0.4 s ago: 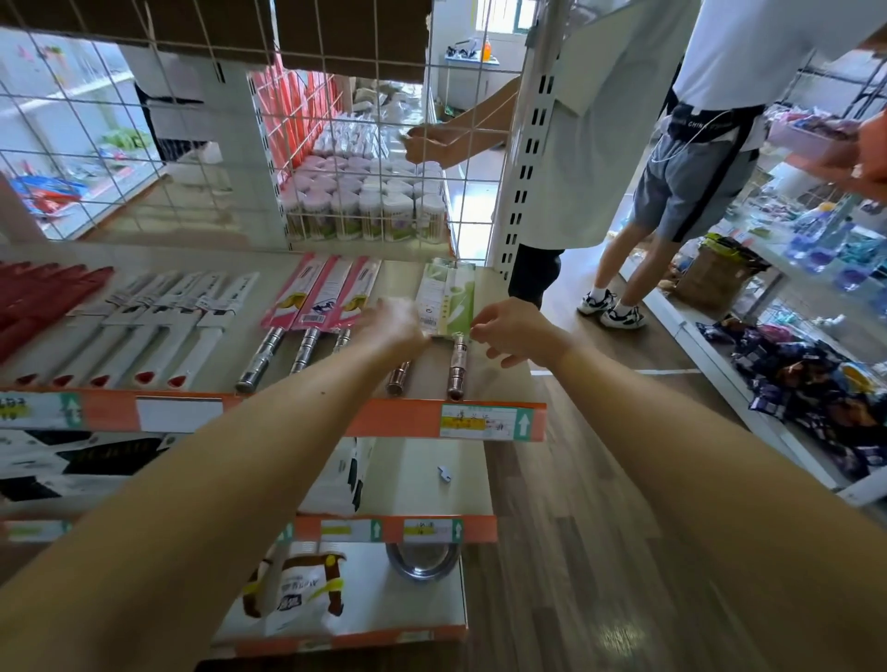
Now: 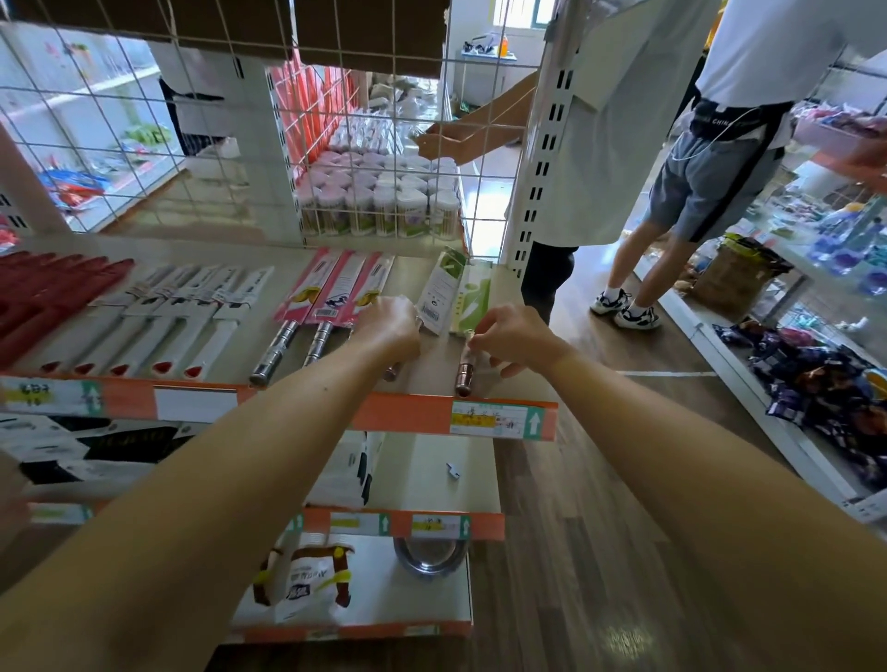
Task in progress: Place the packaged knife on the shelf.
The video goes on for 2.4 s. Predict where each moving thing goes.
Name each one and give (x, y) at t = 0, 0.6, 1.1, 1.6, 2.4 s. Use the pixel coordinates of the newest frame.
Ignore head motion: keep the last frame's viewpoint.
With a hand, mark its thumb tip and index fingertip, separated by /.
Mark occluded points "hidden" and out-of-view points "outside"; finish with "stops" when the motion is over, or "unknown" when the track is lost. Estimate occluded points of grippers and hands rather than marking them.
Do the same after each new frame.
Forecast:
left hand: (404, 343)/(402, 333) (436, 348)/(431, 329) (452, 343)/(430, 342) (453, 341)/(428, 342) (446, 338)/(425, 335)

